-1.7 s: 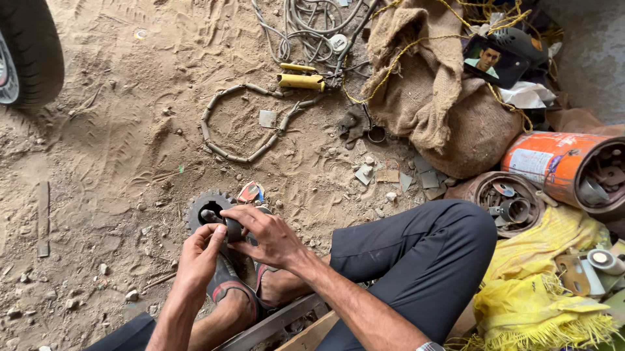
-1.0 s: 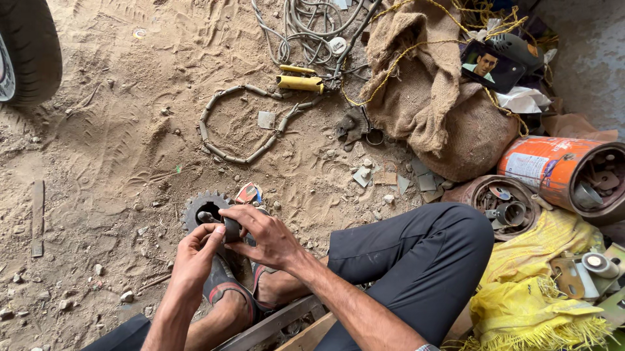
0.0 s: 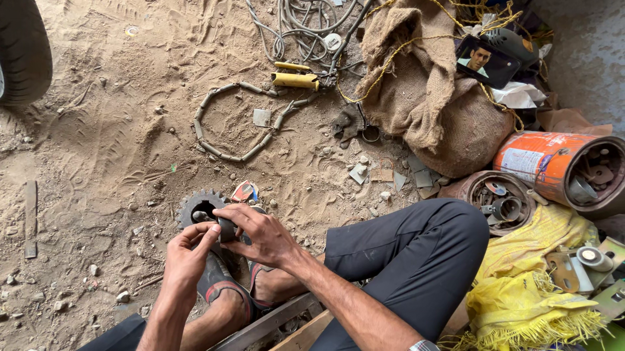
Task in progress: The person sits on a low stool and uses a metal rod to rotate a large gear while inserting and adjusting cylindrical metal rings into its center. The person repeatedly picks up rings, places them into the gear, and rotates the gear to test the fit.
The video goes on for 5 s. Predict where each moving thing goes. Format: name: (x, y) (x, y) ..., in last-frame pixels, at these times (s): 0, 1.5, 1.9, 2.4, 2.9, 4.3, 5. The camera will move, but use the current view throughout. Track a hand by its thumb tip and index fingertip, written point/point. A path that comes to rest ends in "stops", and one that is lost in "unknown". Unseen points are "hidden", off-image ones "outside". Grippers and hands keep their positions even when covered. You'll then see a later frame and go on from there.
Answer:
short cylindrical metal ring: (226, 229) (224, 224) (223, 225) (214, 228) (156, 220) (222, 228) (230, 226)
small hammer with metal rod handle: (201, 216) (201, 216) (201, 216) (210, 224) (218, 231) (199, 213) (199, 213)
left hand: (216, 229)/(220, 228) (220, 232)/(217, 233) (220, 236)/(217, 233) (228, 240)/(205, 217) (177, 224)/(136, 211) (220, 241)/(222, 213) (225, 237)/(228, 213)
right hand: (228, 249)/(216, 212) (224, 245)/(217, 206) (223, 245)/(217, 208) (216, 247)/(216, 203) (244, 256)/(243, 229) (227, 225)/(227, 226) (240, 225)/(236, 227)

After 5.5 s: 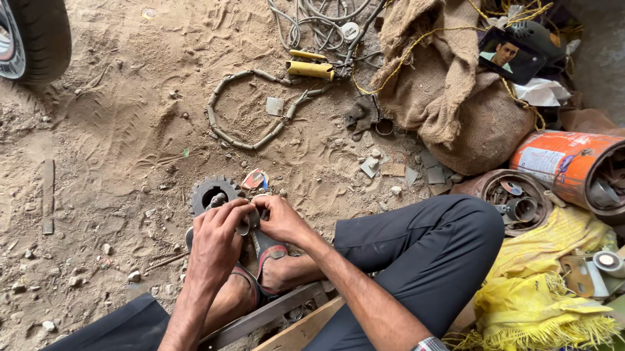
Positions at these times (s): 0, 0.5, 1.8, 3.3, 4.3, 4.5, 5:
short cylindrical metal ring: (247, 220) (249, 219) (233, 208) (222, 201) (221, 208) stops
left hand: (232, 232)/(250, 206) (235, 231)/(250, 207) (240, 219)/(223, 197) (227, 213)/(220, 187) (223, 213)/(224, 191) stops
right hand: (247, 220)/(247, 215) (247, 215)/(247, 214) (262, 193)/(251, 188) (232, 218)/(237, 207) (231, 229)/(232, 226) (231, 229)/(233, 223) (234, 227)/(234, 220)

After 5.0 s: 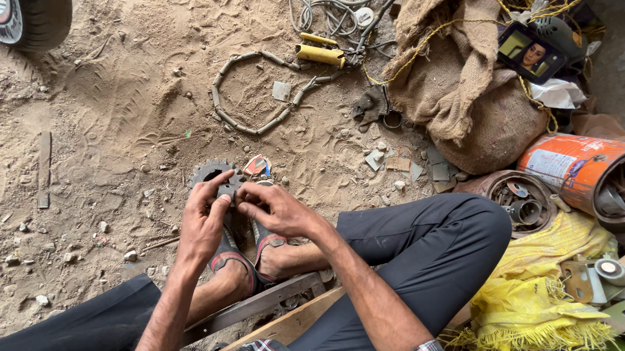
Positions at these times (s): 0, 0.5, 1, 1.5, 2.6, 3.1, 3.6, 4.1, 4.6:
short cylindrical metal ring: (228, 191) (231, 192) (227, 188) (223, 183) (214, 187) (215, 188) (218, 190) (224, 193) (227, 193)
left hand: (226, 197)/(230, 172) (212, 193)/(226, 168) (210, 195)/(219, 167) (229, 193)/(216, 167) (234, 196)/(207, 171) (235, 197)/(207, 172) (236, 200)/(211, 171) (239, 202)/(219, 176) (243, 203)/(223, 174)
right hand: (240, 209)/(240, 203) (289, 173)/(292, 135) (267, 182)/(258, 163) (273, 175)/(257, 160) (281, 211)/(276, 180) (275, 210)/(279, 175) (274, 207)/(281, 171) (265, 218)/(260, 197) (261, 214)/(253, 195)

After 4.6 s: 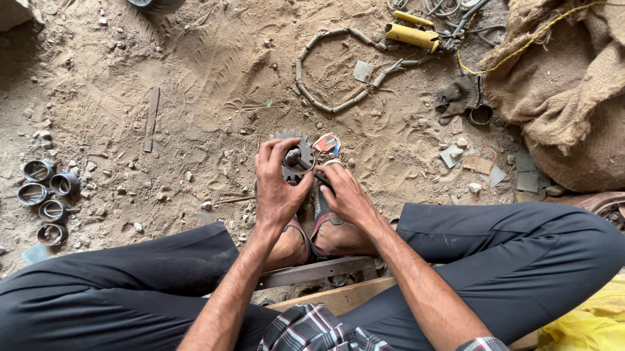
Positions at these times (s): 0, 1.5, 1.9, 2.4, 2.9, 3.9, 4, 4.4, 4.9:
short cylindrical metal ring: (298, 160) (291, 159) (289, 163) (283, 161) (276, 159) (274, 156) (277, 154) (285, 152) (285, 141)
small hammer with metal rod handle: (320, 177) (316, 171) (316, 171) (312, 171) (306, 171) (306, 171) (306, 171) (297, 176) (297, 174)
left hand: (311, 172)/(297, 141) (275, 157)/(292, 137) (264, 147)/(295, 141) (258, 147)/(287, 137) (251, 150)/(277, 138) (250, 148)/(276, 133) (251, 147)/(278, 131) (264, 150)/(282, 127) (289, 156)/(280, 119)
right hand: (323, 189)/(318, 169) (317, 202)/(312, 181) (316, 207)/(311, 185) (308, 211)/(310, 164) (283, 198)/(323, 168) (296, 215)/(320, 164) (317, 207)/(321, 165) (335, 189)/(346, 171) (334, 188)/(332, 178)

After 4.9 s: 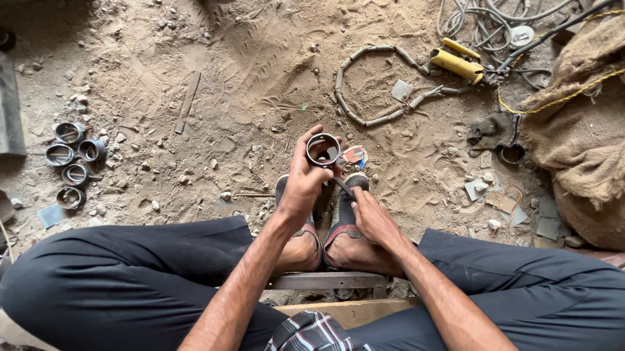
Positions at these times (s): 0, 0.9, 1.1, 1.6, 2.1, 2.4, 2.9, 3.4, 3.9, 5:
short cylindrical metal ring: (323, 150) (302, 164) (302, 166) (298, 159) (304, 150) (304, 152) (303, 153) (292, 167) (301, 163) (300, 169)
small hammer with metal rod handle: (344, 186) (338, 192) (351, 200) (349, 187) (337, 199) (341, 201) (345, 201) (345, 193) (340, 196) (342, 190)
left hand: (326, 165)/(322, 128) (314, 179)/(295, 157) (314, 180)/(295, 157) (309, 173)/(292, 149) (318, 164)/(292, 136) (318, 163)/(293, 136) (317, 163)/(293, 139) (302, 177)/(284, 156) (308, 173)/(293, 153) (304, 183)/(295, 156)
right hand: (354, 203)/(353, 193) (354, 189)/(355, 186) (362, 191)/(361, 190) (359, 183)/(359, 187) (349, 199)/(357, 205) (347, 199)/(356, 204) (347, 199)/(357, 204) (349, 194)/(357, 205) (350, 191)/(355, 198) (352, 187)/(354, 192)

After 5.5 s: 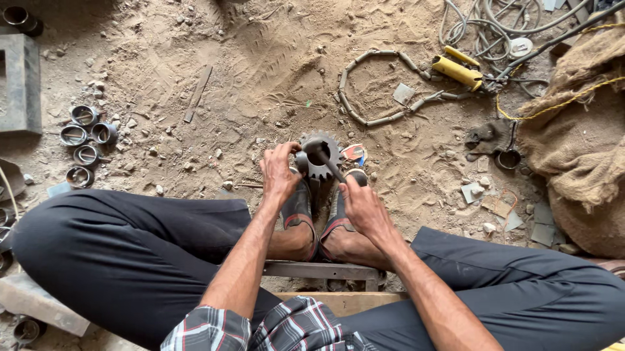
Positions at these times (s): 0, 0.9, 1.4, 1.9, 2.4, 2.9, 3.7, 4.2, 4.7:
left hand: (302, 173)/(300, 148) (309, 174)/(302, 146) (308, 175)/(303, 144) (306, 172)/(302, 143) (306, 171)/(292, 127) (311, 176)/(299, 151) (312, 176)/(301, 145) (309, 177)/(302, 145) (313, 177)/(303, 151)

